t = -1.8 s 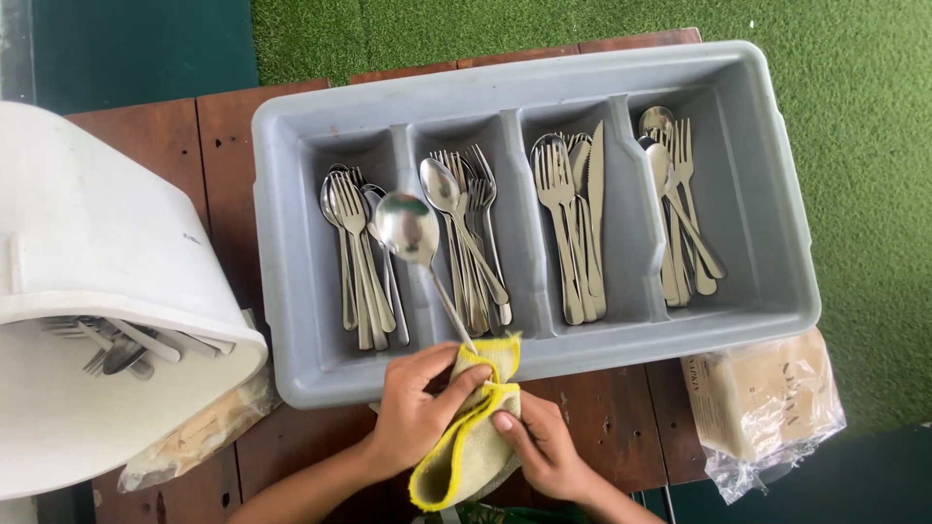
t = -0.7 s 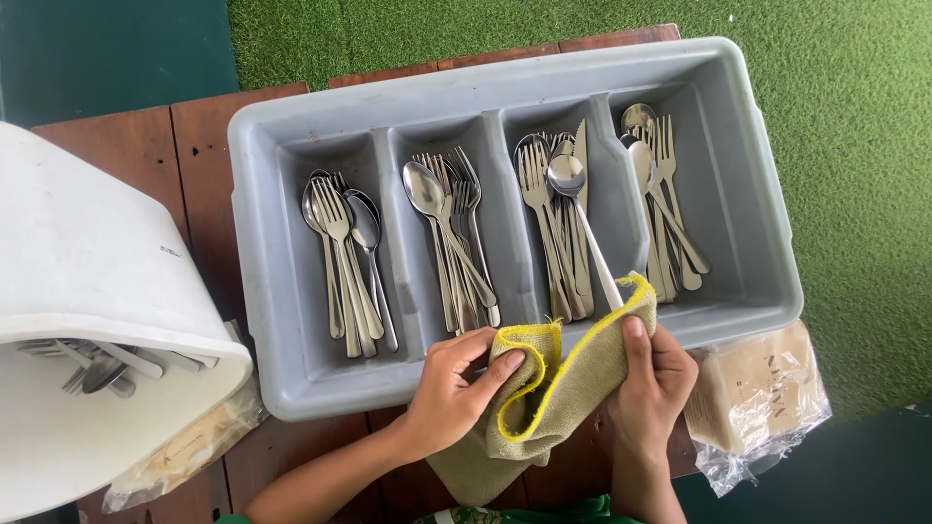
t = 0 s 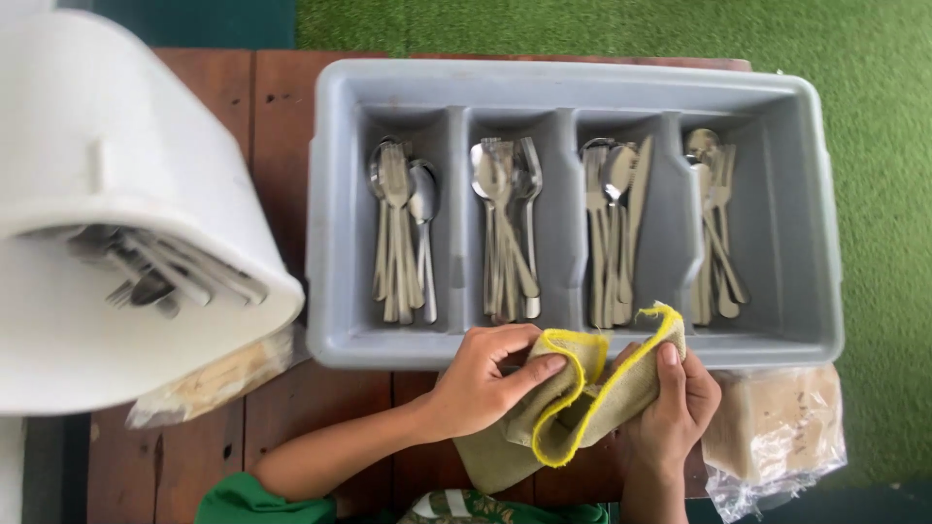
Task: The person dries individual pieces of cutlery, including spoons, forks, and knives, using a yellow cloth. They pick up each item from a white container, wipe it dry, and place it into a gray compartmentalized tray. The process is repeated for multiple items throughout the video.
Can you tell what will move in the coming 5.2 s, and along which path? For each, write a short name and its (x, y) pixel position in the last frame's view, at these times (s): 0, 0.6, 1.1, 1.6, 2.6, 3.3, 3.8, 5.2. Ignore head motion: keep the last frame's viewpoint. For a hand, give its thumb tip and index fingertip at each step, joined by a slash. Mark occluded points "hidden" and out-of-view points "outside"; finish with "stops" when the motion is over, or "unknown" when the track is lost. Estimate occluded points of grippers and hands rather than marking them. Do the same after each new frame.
yellow-edged cloth: (582, 396) (392, 455) (398, 468) (416, 447) (424, 449) (456, 447) (469, 450) (466, 437)
steel spoon: hidden hidden hidden hidden (160, 378) (479, 358) (445, 354) (414, 375)
left hand: (562, 361)/(553, 375) (358, 415)/(365, 414) (386, 406)/(362, 412) (404, 400)/(390, 406) (400, 389)/(411, 366) (424, 369)/(443, 369) (458, 421)/(466, 404) (423, 400)/(429, 401)
right hand: (669, 347)/(634, 369) (388, 428)/(403, 436) (303, 426)/(320, 419) (164, 341)/(155, 320) (244, 429)/(224, 396) (474, 467)/(474, 438) (458, 452)/(457, 423) (472, 451)/(467, 460)

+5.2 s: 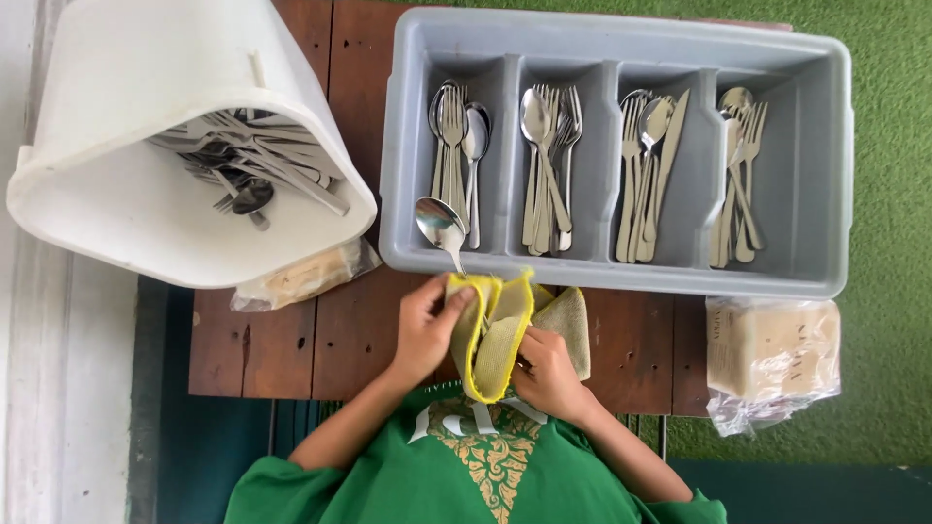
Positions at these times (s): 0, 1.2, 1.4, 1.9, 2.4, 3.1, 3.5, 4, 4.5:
yellow-edged cloth: (502, 332) (511, 318) (510, 315) (512, 320) (511, 302) (506, 310) (508, 309) (503, 300) (505, 302)
steel spoon: (462, 279) (496, 300) (499, 300) (510, 301) (499, 291) (496, 299) (498, 294) stops
left hand: (472, 291)/(476, 295) (489, 235)/(485, 233) (486, 230)/(487, 232) (516, 258)/(508, 256) (489, 239)/(489, 222) (497, 259)/(491, 234) (487, 241)/(491, 240) (483, 238)/(495, 231) (489, 261)/(486, 247)
right hand: (504, 351)/(500, 357) (506, 366)/(506, 374) (504, 343)/(498, 355) (512, 334)/(502, 354) (508, 334)/(498, 351) (507, 354)/(505, 370) (514, 350)/(516, 372) (510, 346)/(502, 358) (506, 347)/(509, 365)

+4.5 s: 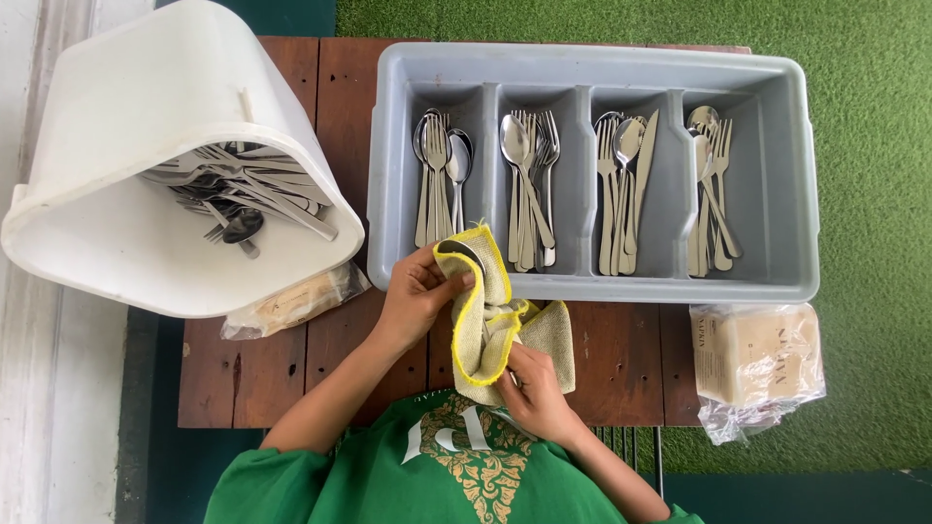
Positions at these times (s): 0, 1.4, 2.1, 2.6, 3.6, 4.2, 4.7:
left hand: (474, 278)/(472, 264) (458, 265)/(472, 251) (460, 254)/(468, 269) (478, 263)/(473, 243) (482, 274)/(476, 248) (467, 264)/(475, 247) (481, 256)/(485, 245)
right hand: (496, 362)/(499, 380) (507, 366)/(512, 394) (506, 359)/(514, 387) (508, 358)/(518, 386) (506, 364)/(518, 392) (509, 360)/(517, 387) (510, 361)/(510, 379)

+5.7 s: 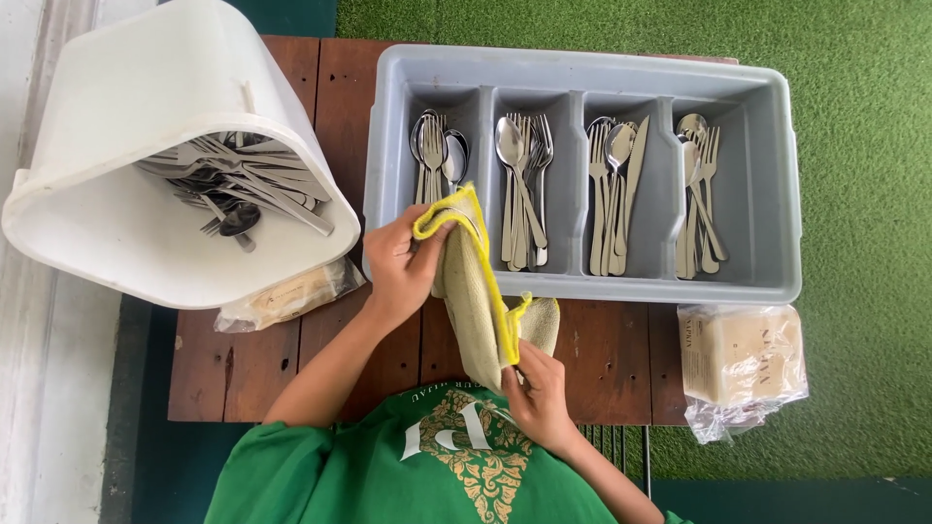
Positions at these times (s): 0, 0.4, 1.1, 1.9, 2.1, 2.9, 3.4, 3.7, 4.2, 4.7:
yellow-edged cloth: (478, 291) (489, 307) (489, 321) (567, 333) (536, 312) (547, 336) (525, 333) (523, 329) (474, 344) (474, 334)
steel spoon: (473, 284) (495, 258) (485, 268) (505, 313) (507, 330) (549, 330) (527, 309) (539, 281) (484, 263) (498, 225)
left hand: (450, 224)/(450, 209) (486, 272)/(483, 287) (495, 298)/(496, 300) (506, 347)/(504, 355) (512, 361)/(493, 374) (534, 377)/(521, 393) (528, 342)/(503, 363) (512, 374)/(492, 392) (463, 349)/(467, 369) (472, 373)/(461, 394)
right hand: (504, 361)/(504, 377) (499, 340)/(488, 349) (502, 348)/(502, 365) (564, 337)/(560, 341) (546, 327)/(544, 330) (592, 289)/(592, 319) (535, 316)/(537, 327) (553, 277)/(552, 290) (479, 343)/(470, 343) (498, 285)/(495, 310)

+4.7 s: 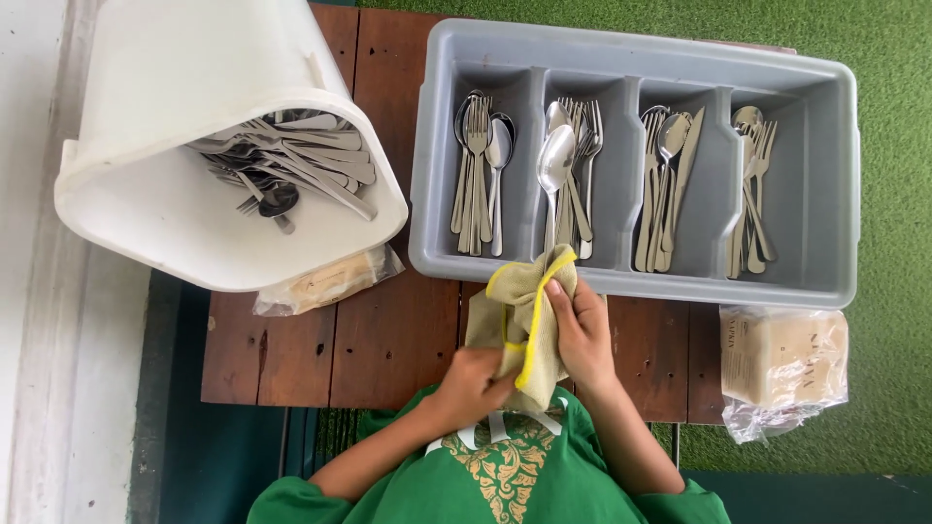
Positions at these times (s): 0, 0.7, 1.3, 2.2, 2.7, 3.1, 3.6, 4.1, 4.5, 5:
yellow-edged cloth: (524, 327) (506, 296) (504, 330) (413, 339) (416, 337) (433, 339) (464, 331) (451, 330) (523, 346) (503, 338)
steel spoon: (550, 215) (503, 202) (486, 186) stops
steel fork: hidden hidden hidden (314, 187) (314, 223) (362, 247) (391, 287) (359, 264) (473, 308) (507, 316)
left hand: (518, 366)/(507, 387) (493, 322)/(474, 356) (479, 351)/(479, 354) (345, 332)/(337, 304) (355, 333)/(358, 321) (340, 321)/(361, 306) (396, 328)/(400, 312) (378, 301)/(382, 288) (482, 341)/(488, 335) (504, 369)/(507, 351)
right hand: (555, 279)/(550, 304) (509, 244)/(508, 240) (532, 303)/(530, 308) (353, 224)/(356, 211) (343, 272)/(348, 258) (387, 305)/(386, 292) (427, 342)/(406, 328) (497, 362)/(500, 348) (566, 306)/(571, 294) (516, 306)/(510, 287)

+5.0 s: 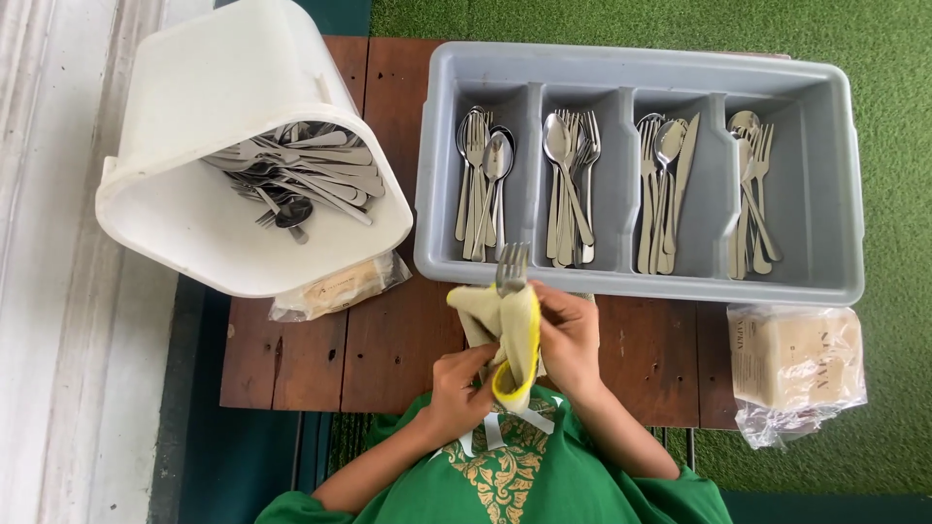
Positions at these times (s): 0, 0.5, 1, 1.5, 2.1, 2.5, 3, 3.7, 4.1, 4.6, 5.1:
yellow-edged cloth: (502, 335) (530, 316) (510, 326) (513, 329) (516, 348) (534, 362) (525, 369) (528, 366) (528, 367) (527, 367) (517, 369)
steel fork: (507, 313) (541, 294) (514, 308) (513, 314) (513, 331) (533, 342) (525, 365) (532, 362) (535, 358) (522, 350) (519, 359)
left hand: (506, 366)/(508, 349) (500, 358)/(511, 348) (466, 334)/(480, 299) (473, 328)/(487, 322) (510, 360)/(514, 358) (531, 378)/(537, 381) (520, 397)/(521, 405) (514, 384)/(531, 390) (519, 386)/(538, 390) (512, 377)/(532, 384) (514, 388)/(530, 393)
right hand: (513, 302)/(508, 284) (570, 267)/(572, 255) (546, 283)/(534, 278) (545, 287)/(538, 291) (527, 313)/(530, 308) (553, 315)/(546, 313) (541, 330)/(546, 314) (551, 321)/(569, 339) (549, 309)/(565, 332) (519, 359)/(534, 331) (537, 339)/(532, 338)

